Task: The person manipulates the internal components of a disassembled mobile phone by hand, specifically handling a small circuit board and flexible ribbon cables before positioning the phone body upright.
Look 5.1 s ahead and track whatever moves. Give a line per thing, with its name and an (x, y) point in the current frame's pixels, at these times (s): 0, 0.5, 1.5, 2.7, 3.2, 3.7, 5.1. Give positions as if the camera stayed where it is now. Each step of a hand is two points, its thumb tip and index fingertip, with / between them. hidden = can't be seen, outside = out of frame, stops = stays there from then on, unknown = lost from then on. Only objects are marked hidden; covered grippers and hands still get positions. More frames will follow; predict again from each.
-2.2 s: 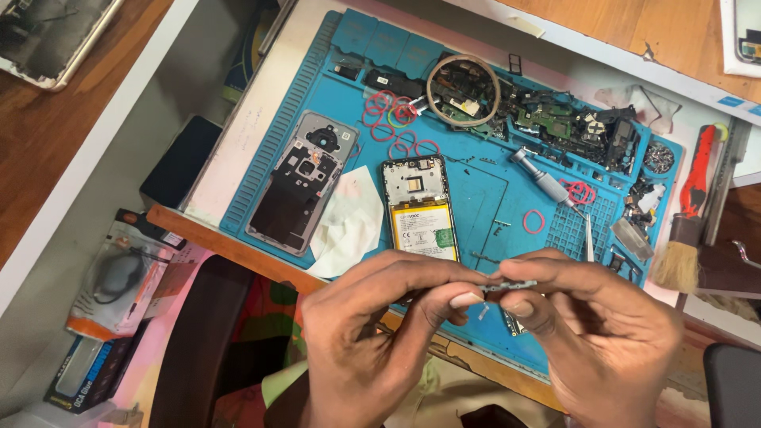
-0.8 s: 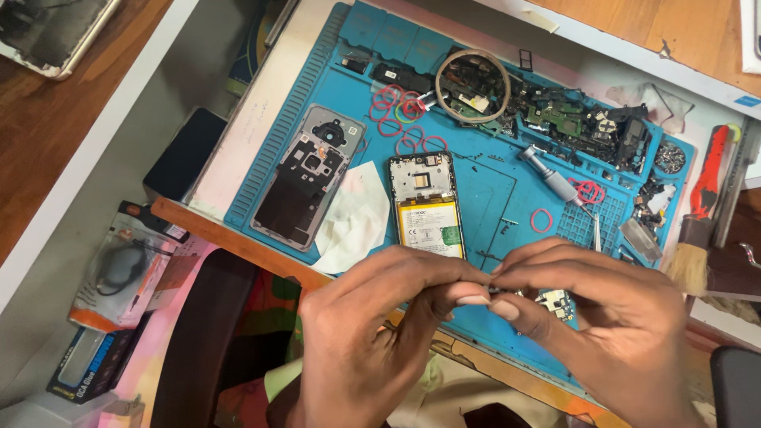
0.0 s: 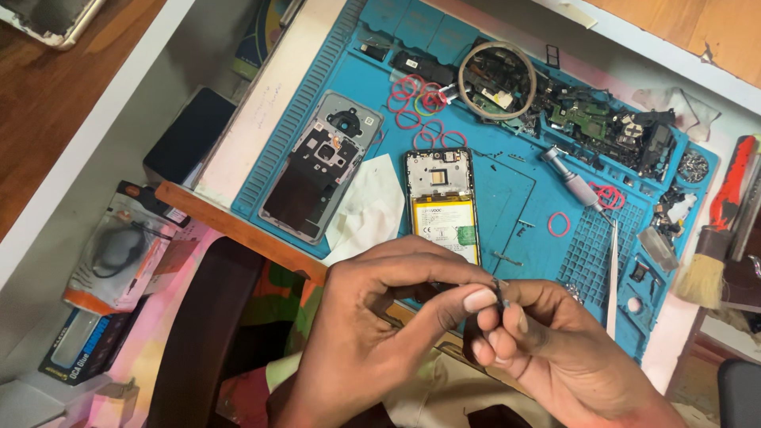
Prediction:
opened phone body with yellow-edged battery: (445, 218) (445, 218) (445, 218) (467, 244) (477, 234) (507, 247) (492, 262)
small black flex cable strip: (499, 297) (487, 285) (480, 277) (472, 275) (491, 255) (499, 252) (502, 265)
left hand: (471, 294)/(482, 281) (472, 278)/(476, 266) (417, 238)/(414, 226) (440, 200)/(435, 154) (471, 249)/(460, 170) (492, 265)/(475, 174) (452, 236)/(475, 191)
right hand: (520, 316)/(490, 321) (511, 297)/(497, 276) (492, 297)/(499, 237) (486, 293)/(492, 238) (503, 275)/(513, 222) (510, 272)/(525, 217) (519, 289)/(541, 210)

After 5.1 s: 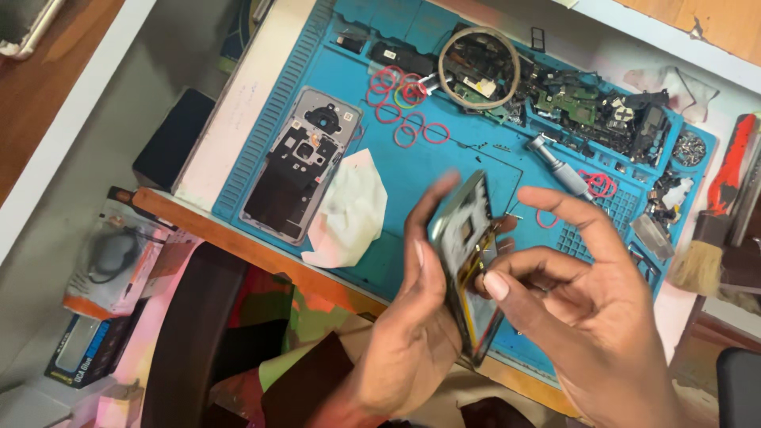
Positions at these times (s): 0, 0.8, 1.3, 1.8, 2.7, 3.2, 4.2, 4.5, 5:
opened phone body with yellow-edged battery: (467, 264) (407, 254) (477, 281) (488, 280) (500, 273) (493, 275) (499, 273) stops
small black flex cable strip: (482, 264) (607, 211) (480, 290) (495, 294) (503, 303) (495, 301) (503, 307) stops
left hand: (417, 242)/(451, 186) (339, 211)/(364, 150) (457, 288)/(454, 178) (487, 312)/(477, 184) (516, 308)/(490, 187) (500, 282)/(475, 193) (506, 288)/(483, 189) (507, 285)/(488, 189) (505, 285)/(492, 197)
right hand: (498, 290)/(525, 204) (629, 225)/(657, 176) (497, 321)/(498, 290) (515, 318)/(514, 283) (529, 339)/(526, 292) (529, 348)/(520, 296) (526, 328)/(550, 267) (525, 333)/(542, 267) (526, 331)/(549, 262)

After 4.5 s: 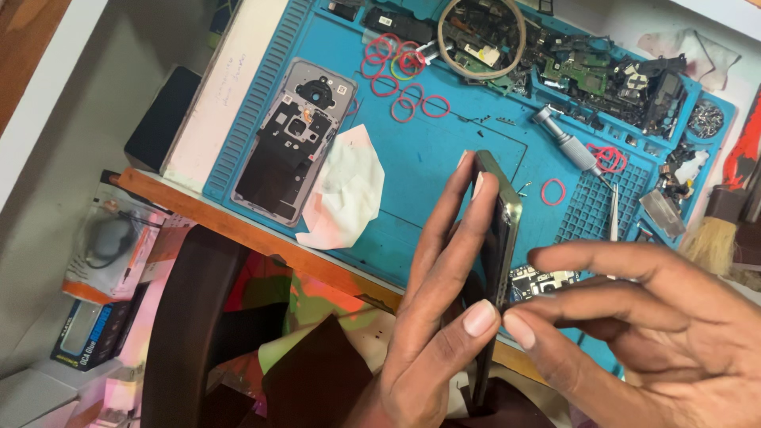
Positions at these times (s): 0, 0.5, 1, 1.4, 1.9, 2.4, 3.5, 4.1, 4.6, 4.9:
opened phone body with yellow-edged battery: (497, 276) (500, 277) (498, 276) (495, 277) (496, 279) (495, 278) (459, 246) (433, 232) (420, 229) (412, 226)
small black flex cable strip: (504, 306) (506, 307) (507, 307) (510, 307) (511, 305) (513, 302) (527, 309) (516, 327) (510, 322) (502, 312)
left hand: (502, 296)/(486, 179) (500, 295)/(490, 187) (497, 294)/(488, 180) (495, 292)/(487, 182) (497, 290)/(489, 185) (496, 286)/(492, 181) (465, 269)/(504, 221) (501, 292)/(505, 298) (494, 299)/(502, 284) (488, 287)/(489, 279)
right hand: (527, 331)/(547, 261) (527, 329)/(555, 255) (529, 329)/(555, 265) (525, 324)/(534, 279) (523, 326)/(544, 275) (528, 312)/(538, 277) (545, 319)/(545, 255) (546, 343)/(531, 238) (536, 334)/(553, 220) (514, 337)/(557, 214)

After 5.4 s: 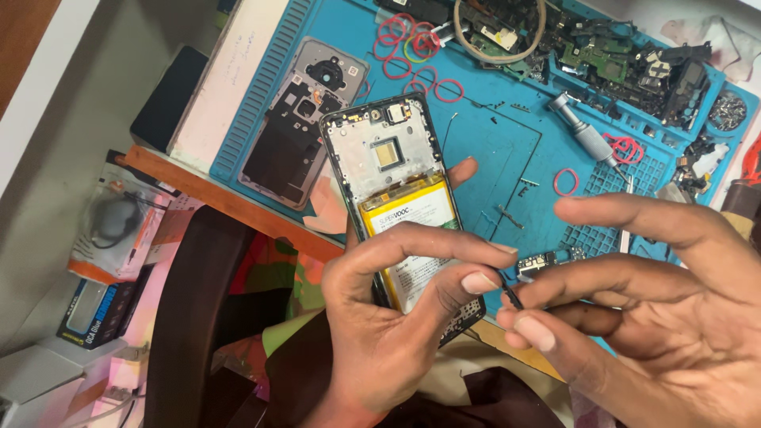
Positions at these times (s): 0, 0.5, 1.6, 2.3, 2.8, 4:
opened phone body with yellow-edged battery: (404, 216) (393, 211) (392, 214) (380, 209) (383, 213) (393, 229)
small black flex cable strip: (510, 294) (511, 292) (515, 316) (518, 316) (517, 316) (519, 281)
left hand: (487, 263)/(488, 262) (473, 252)/(482, 255) (464, 268)/(496, 278) (462, 276)/(496, 263) (463, 285)/(502, 264) (509, 299)/(499, 277)
right hand: (537, 315)/(580, 205) (542, 314)/(546, 219) (541, 336)/(523, 245) (539, 333)/(526, 250) (539, 335)/(521, 253) (526, 313)/(530, 220)

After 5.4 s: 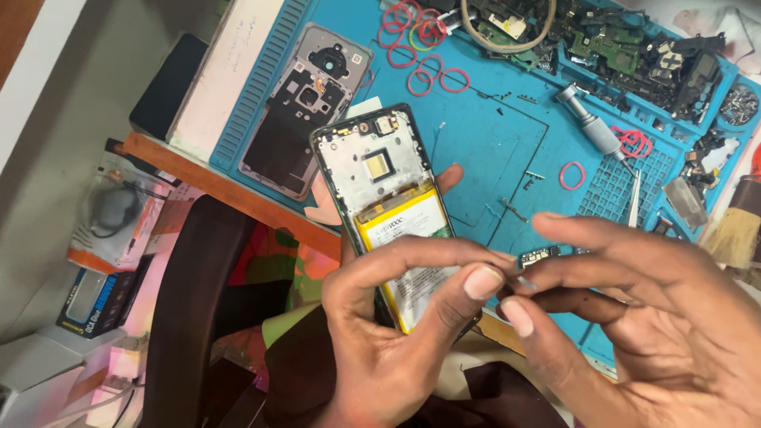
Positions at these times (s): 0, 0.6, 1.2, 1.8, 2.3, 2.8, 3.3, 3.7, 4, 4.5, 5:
opened phone body with yellow-edged battery: (397, 221) (401, 227) (396, 213) (462, 250) (478, 259) (480, 258) (481, 264) (479, 272) (481, 273) (479, 279) (490, 279)
small black flex cable strip: (518, 282) (508, 272) (511, 275) (475, 308) (481, 314) (487, 324) (487, 348) (483, 354) (485, 355) (486, 309) (495, 303)
left hand: (485, 275)/(494, 269) (495, 269)/(492, 262) (473, 261)/(397, 164) (445, 320)/(412, 166) (463, 340)/(435, 170) (470, 344)/(440, 168) (424, 354)/(445, 179) (418, 354)/(451, 190) (430, 354)/(450, 194) (451, 288)/(439, 151) (464, 286)/(451, 153)
right hand: (518, 308)/(559, 217) (515, 307)/(552, 232) (529, 298)/(539, 254) (502, 322)/(505, 289) (506, 332)/(513, 298) (514, 357)/(520, 310) (492, 359)/(512, 330) (490, 382)/(499, 345) (502, 388)/(486, 346) (507, 334)/(500, 287) (507, 317)/(525, 276)

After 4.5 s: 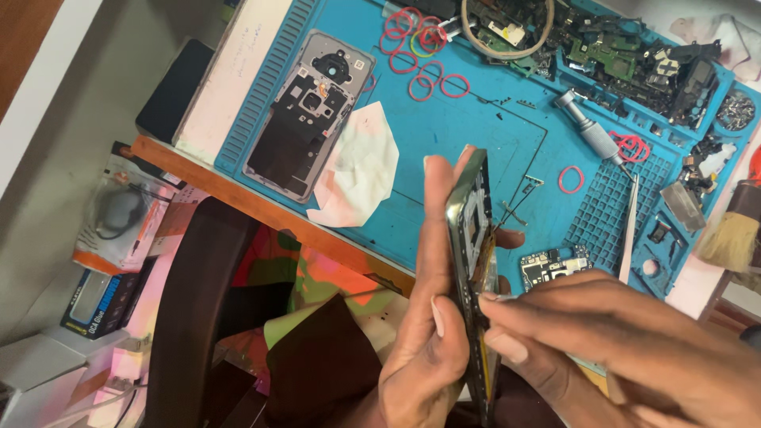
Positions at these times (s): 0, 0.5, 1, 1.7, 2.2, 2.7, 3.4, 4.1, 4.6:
opened phone body with yellow-edged battery: (474, 279) (484, 280) (503, 280) (482, 295) (480, 290) (477, 293) (486, 310) (505, 284) (514, 292)
small black flex cable strip: (483, 311) (492, 305) (515, 322) (485, 284) (488, 288) (488, 279) (523, 267) hidden hidden
left hand: (445, 286)/(437, 158) (457, 283)/(449, 160) (477, 316)/(487, 179) (445, 267)/(465, 175) (453, 278)/(477, 182) (445, 267)/(483, 182) (456, 298)/(506, 206) (418, 260)/(440, 213) (421, 279)/(445, 231)
right hand: (503, 336)/(497, 290) (503, 319)/(520, 279) (539, 351)/(539, 312) (508, 316)/(506, 283) (502, 322)/(505, 293) (502, 306)/(496, 285) (543, 301)/(538, 269) (511, 326)/(520, 221) (522, 328)/(543, 226)

